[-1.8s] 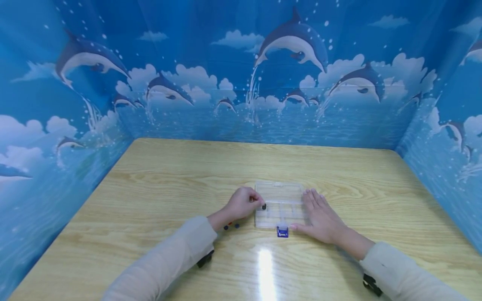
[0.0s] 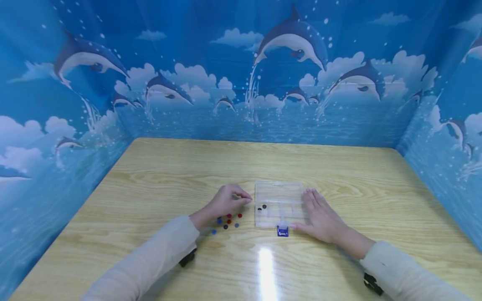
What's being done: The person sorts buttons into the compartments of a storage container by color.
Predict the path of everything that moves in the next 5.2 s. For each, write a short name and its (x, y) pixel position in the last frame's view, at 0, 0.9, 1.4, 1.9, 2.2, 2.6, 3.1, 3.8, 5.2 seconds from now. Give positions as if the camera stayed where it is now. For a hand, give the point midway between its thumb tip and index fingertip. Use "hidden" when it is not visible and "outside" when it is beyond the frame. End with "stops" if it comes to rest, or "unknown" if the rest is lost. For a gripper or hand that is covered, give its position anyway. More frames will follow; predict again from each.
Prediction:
red button: (240, 216) (240, 216) (241, 214) (241, 215) (241, 215) (240, 215) (240, 214) (241, 210) (253, 209)
left hand: (250, 201) (245, 211) (243, 216) (242, 216) (241, 216) (240, 217) (239, 213) (239, 210) (250, 209)

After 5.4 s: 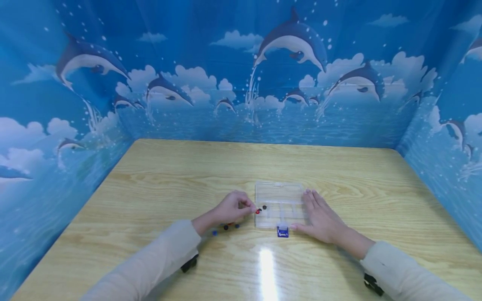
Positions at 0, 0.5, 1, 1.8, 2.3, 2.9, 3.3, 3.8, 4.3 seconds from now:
red button: (258, 212) (265, 214) (268, 219) stops
left hand: (255, 212) (261, 214) (266, 218) (265, 215) (261, 209) (253, 208) (246, 209) (240, 214) (235, 220)

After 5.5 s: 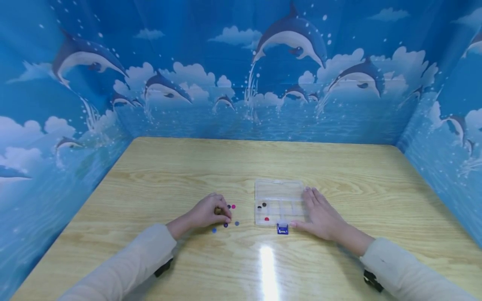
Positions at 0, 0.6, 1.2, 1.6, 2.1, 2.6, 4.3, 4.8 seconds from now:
red button: (229, 220) (229, 220) (230, 216) (231, 212) (235, 211) (241, 210) (265, 213) (271, 216)
left hand: (230, 221) (229, 220) (229, 214) (228, 212) (233, 211) (238, 211) (262, 212) (269, 215)

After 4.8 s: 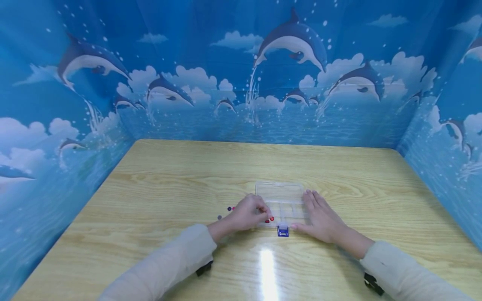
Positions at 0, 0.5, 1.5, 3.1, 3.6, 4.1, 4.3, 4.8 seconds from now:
left hand: (269, 217) (270, 220) (262, 209) (241, 221) (239, 225) stops

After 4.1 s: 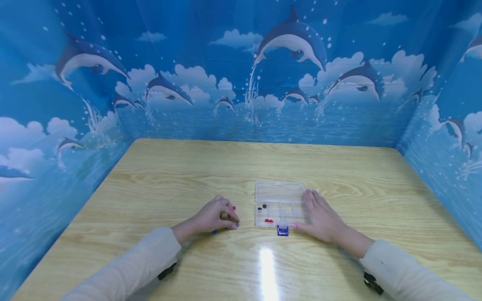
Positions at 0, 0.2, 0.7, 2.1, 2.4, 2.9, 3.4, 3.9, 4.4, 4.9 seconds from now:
gray button: (237, 224) (238, 224) (239, 226) (240, 226) (240, 225) (240, 220) (244, 215) (247, 211) (253, 210) (257, 207)
left hand: (237, 225) (237, 225) (237, 226) (239, 227) (238, 227) (238, 221) (241, 217) (244, 214) (249, 211) (254, 209)

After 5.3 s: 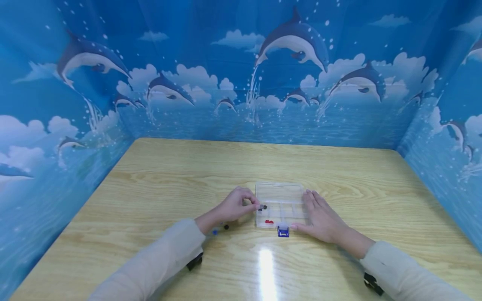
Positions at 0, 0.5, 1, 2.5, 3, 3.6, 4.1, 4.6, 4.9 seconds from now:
gray button: (262, 207) (269, 205) (275, 206) (277, 211) stops
left hand: (258, 207) (265, 207) (271, 207) (273, 206) (264, 207) (250, 204) (245, 203) (239, 206) (234, 210)

